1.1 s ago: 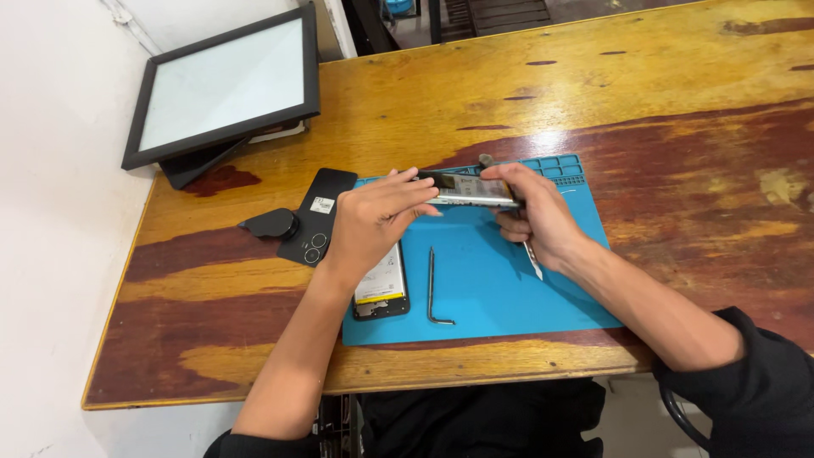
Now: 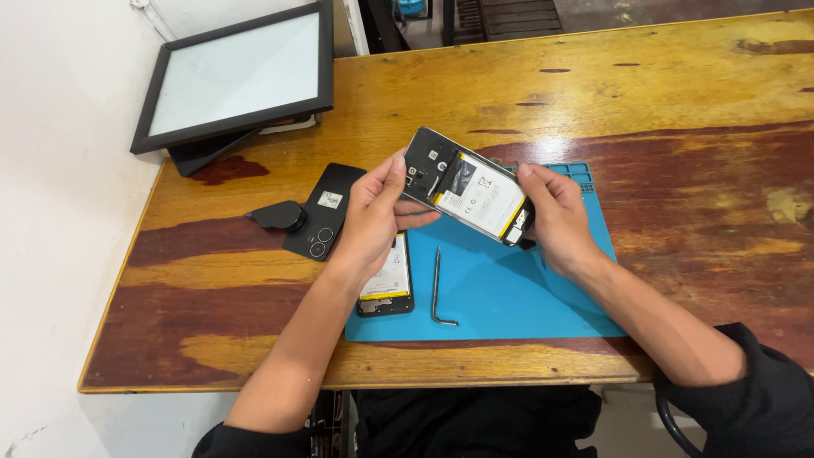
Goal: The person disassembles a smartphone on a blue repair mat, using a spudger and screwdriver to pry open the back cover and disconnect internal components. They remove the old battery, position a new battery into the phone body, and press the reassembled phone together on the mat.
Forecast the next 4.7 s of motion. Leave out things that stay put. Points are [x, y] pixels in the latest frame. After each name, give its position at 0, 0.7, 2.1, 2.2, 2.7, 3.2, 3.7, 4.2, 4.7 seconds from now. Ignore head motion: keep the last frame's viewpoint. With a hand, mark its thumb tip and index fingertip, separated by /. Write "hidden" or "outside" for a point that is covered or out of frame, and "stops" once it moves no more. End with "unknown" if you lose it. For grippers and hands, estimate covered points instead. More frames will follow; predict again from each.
opened smartphone with silver frame and exposed battery: [468, 187] [466, 219] [463, 173] [461, 172] [475, 231] [489, 269] [494, 283] stops
thin metal spudger: hidden hidden [541, 229] [550, 189] [564, 205] [580, 223] [597, 242] stops
left hand: [398, 159]/[427, 147] [409, 161]/[431, 191] [402, 168]/[407, 143] [402, 167]/[399, 136] [429, 188]/[440, 172] [430, 200]/[434, 177] [440, 279]/[413, 272] [484, 328]/[429, 282] [472, 317]/[454, 323]
right hand: [523, 167]/[501, 184] [507, 186]/[505, 212] [540, 160]/[523, 177] [527, 163]/[517, 166] [486, 205]/[491, 202] [484, 219]/[481, 201] [484, 228]/[489, 220] [474, 246]/[486, 217] [509, 342]/[486, 209]

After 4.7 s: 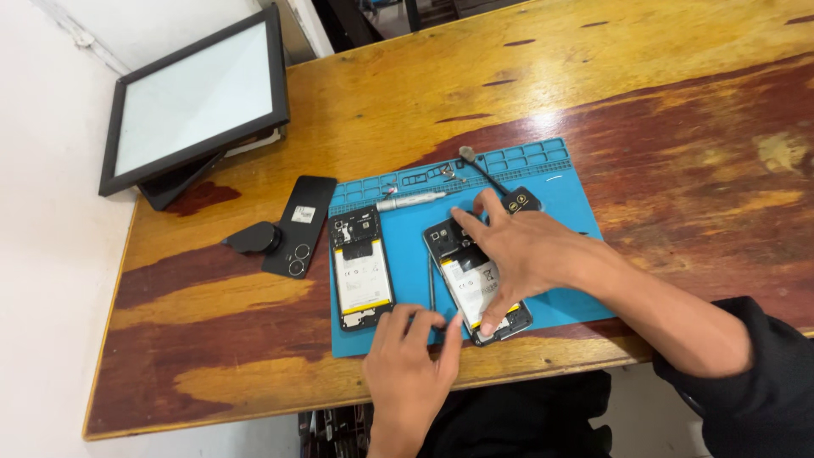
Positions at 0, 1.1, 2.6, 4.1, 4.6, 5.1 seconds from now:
left hand: [456, 320]/[438, 329] [456, 349]/[450, 336] [466, 345]/[450, 339] [460, 343]/[456, 336] [455, 347]/[450, 341] [458, 347]/[451, 341]
right hand: [495, 342]/[458, 205] [495, 349]/[435, 213] [503, 348]/[444, 219] stops

